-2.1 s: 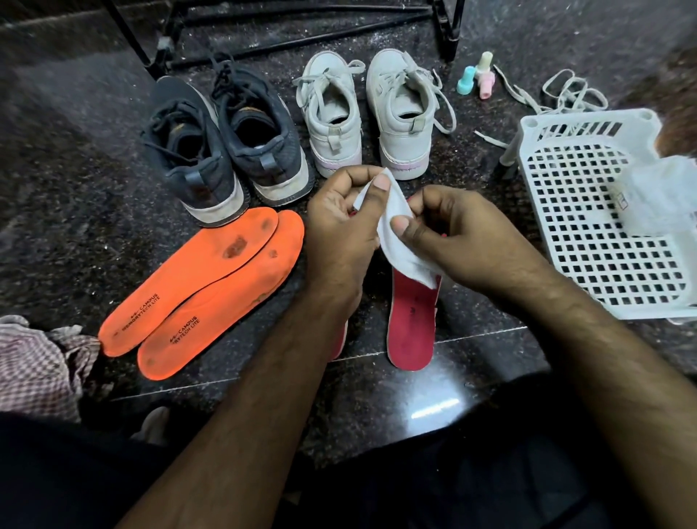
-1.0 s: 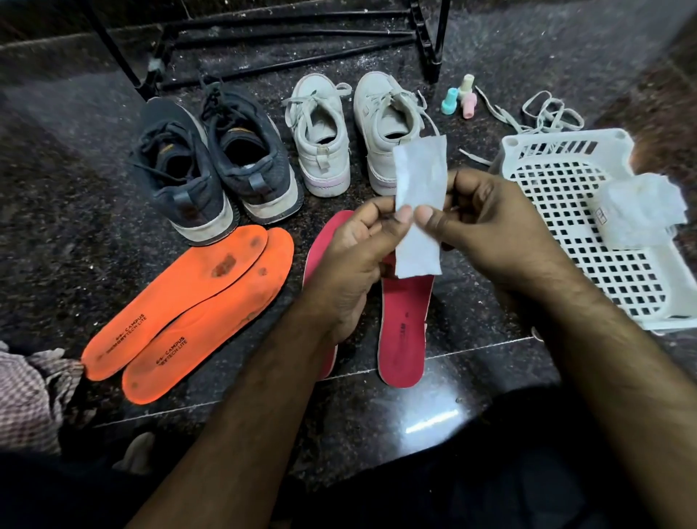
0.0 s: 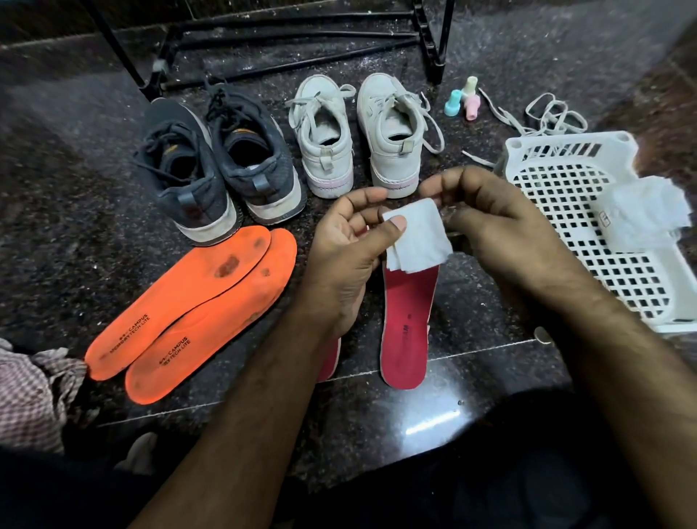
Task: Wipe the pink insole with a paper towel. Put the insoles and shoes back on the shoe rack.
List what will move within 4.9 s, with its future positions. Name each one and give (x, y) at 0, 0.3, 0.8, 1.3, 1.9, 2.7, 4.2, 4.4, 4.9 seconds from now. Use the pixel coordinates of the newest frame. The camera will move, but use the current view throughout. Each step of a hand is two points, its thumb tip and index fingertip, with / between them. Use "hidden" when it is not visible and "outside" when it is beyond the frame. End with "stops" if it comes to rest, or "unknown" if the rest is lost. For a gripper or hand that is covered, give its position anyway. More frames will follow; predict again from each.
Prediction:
white paper towel: (417, 235) (430, 236) (623, 204) (658, 211) (659, 207) stops
left hand: (399, 223)/(388, 200) (411, 221)/(397, 203) (583, 196)/(579, 189) (637, 182)/(653, 175) (616, 191)/(630, 177) (553, 224)/(556, 190) (634, 172)/(640, 168) (597, 179)/(616, 167) (384, 279)/(393, 265)
right hand: (444, 219)/(418, 197) (433, 223)/(428, 212) (624, 199)/(635, 193) (668, 201)/(671, 187) (675, 154)/(678, 140) (585, 217)/(576, 202) outside (661, 174)/(683, 168) (429, 275)/(458, 248)

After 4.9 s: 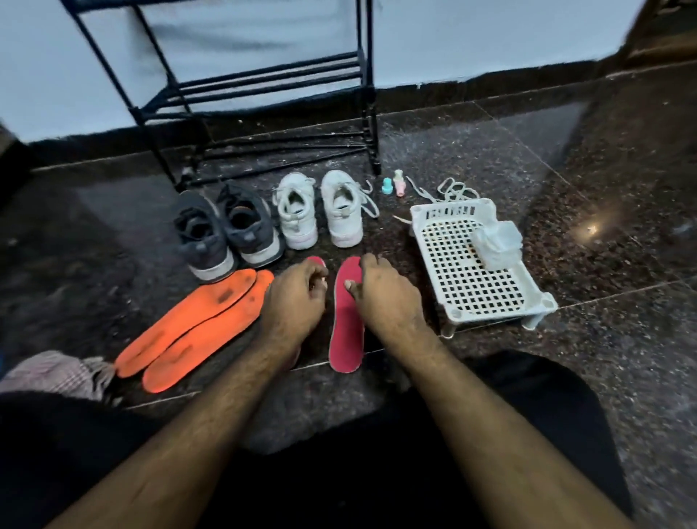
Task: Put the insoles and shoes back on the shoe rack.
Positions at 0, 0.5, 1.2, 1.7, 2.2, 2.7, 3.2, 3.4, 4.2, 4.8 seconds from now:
pink insole: (315, 264) (315, 264) (300, 315) (288, 300) (219, 260) (162, 179) (221, 118) (251, 101) (298, 87) (291, 81)
pink insole: (347, 316) (347, 316) (347, 307) (335, 306) (315, 269) (289, 166) (289, 112) (313, 105) (336, 64) (335, 68)
left hand: (320, 286)/(326, 278) (267, 326)/(264, 314) (313, 341)/(294, 304) (291, 323)/(286, 287) (217, 288)/(196, 234) (160, 200)/(124, 140) (224, 143)/(197, 97) (246, 118)/(231, 80) (301, 87)/(287, 81) (298, 105)/(290, 104)
right hand: (345, 280)/(365, 265) (277, 337)/(290, 321) (328, 340)/(345, 312) (338, 329)/(332, 293) (313, 301)/(311, 275) (274, 235)/(288, 165) (286, 163)/(298, 112) (318, 144)/(321, 100) (332, 89)/(342, 74) (301, 119)/(299, 97)

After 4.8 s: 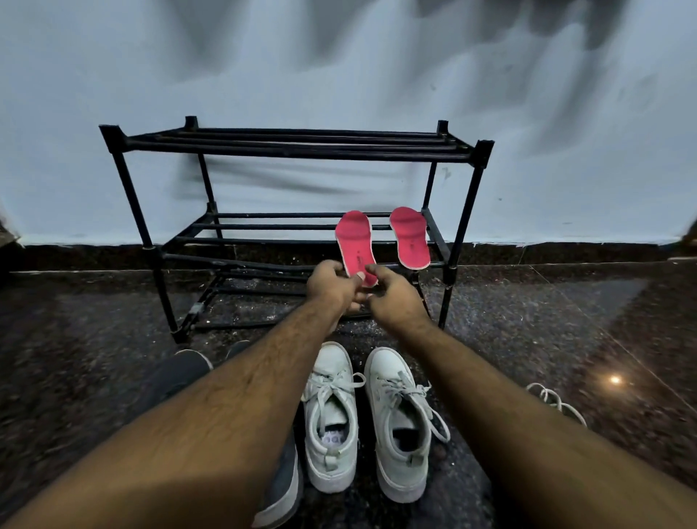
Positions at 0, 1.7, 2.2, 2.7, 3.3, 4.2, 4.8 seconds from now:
pink insole: (356, 248) (368, 238) stops
right hand: (363, 298)/(363, 268) outside outside outside outside outside outside

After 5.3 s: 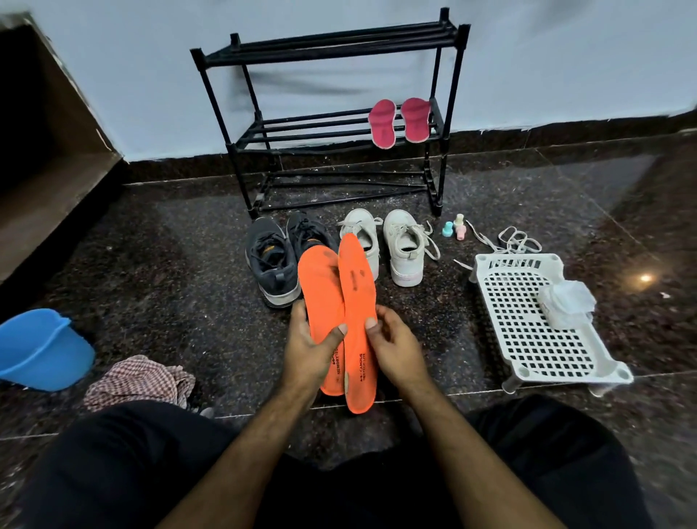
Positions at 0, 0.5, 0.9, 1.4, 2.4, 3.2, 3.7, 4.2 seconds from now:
orange insole: (323, 311) (317, 330) (314, 322) (314, 321) (309, 324) (290, 218) (296, 168) (300, 140)
orange insole: (358, 322) (354, 328) (348, 317) (347, 318) (351, 327) (346, 201) (325, 123) (324, 138)
left hand: (346, 326)/(322, 301) (338, 336)/(322, 315) (337, 325)/(319, 308) (338, 325)/(321, 307) (334, 319)/(312, 300) (281, 214)/(275, 191) unknown
right hand: (370, 321)/(369, 308) (356, 344)/(372, 309) (349, 337)/(348, 321) (350, 332)/(354, 329) (370, 344)/(370, 321) (365, 213)/(363, 185) (338, 129)/(335, 113) (324, 136)/(340, 128)

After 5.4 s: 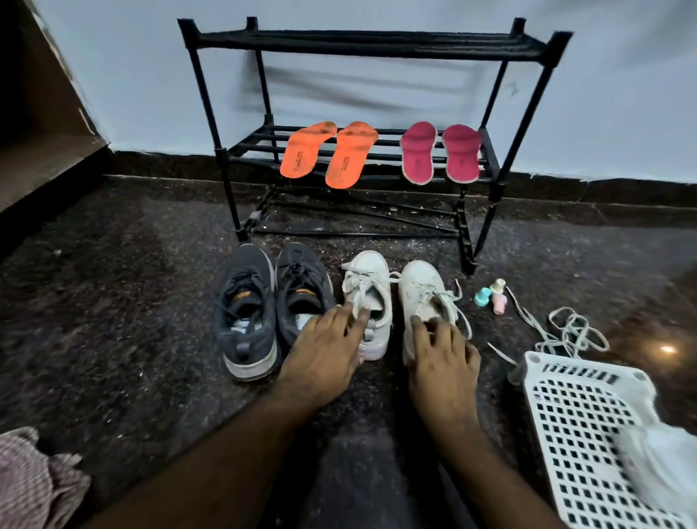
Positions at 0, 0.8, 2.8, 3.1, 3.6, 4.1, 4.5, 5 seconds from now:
white sneaker: (367, 302) (375, 322) (417, 15) (413, 8) stops
white sneaker: (426, 302) (431, 327) (471, 17) outside (487, 3) stops
dark grey sneaker: (246, 311) (246, 311) (246, 311) (246, 311) (246, 311) (237, 293) stops
dark grey sneaker: (304, 292) (304, 292) (304, 292) (304, 292) (304, 292) (292, 280) (298, 282) (300, 297)
left hand: (364, 353)/(367, 307) (391, 371)/(372, 362) outside (412, 23)/outside (278, 214)/(266, 186) (244, 339)/(239, 305) (262, 341)/(253, 327) (238, 353)/(249, 341)
right hand: (413, 360)/(420, 324) (426, 366)/(416, 360) (488, 7)/outside (464, 32)/outside (306, 197)/(323, 178) (280, 330)/(289, 318) (304, 341)/(296, 327) (305, 351)/(296, 348)

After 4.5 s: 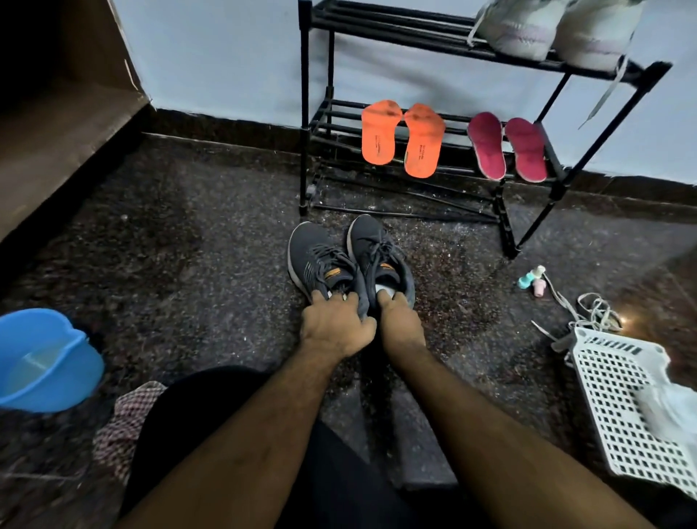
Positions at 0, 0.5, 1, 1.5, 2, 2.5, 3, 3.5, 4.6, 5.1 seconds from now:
dark grey sneaker: (325, 273) (345, 272) (401, 154) outside outside outside outside outside outside hidden
dark grey sneaker: (381, 264) (402, 276) (487, 162) (564, 10) outside outside (443, 7) stops
left hand: (367, 317)/(349, 303) (365, 329)/(371, 318) (402, 270)/(422, 244) (440, 95)/(478, 72) outside outside outside outside (574, 368)/(568, 341) (532, 340)/(532, 314)
right hand: (390, 316)/(383, 304) (417, 328)/(406, 325) (508, 255)/(510, 237) (615, 98)/(641, 38) outside (469, 19)/outside (563, 7)/outside outside (586, 375)/(603, 364) (544, 345)/(554, 330)

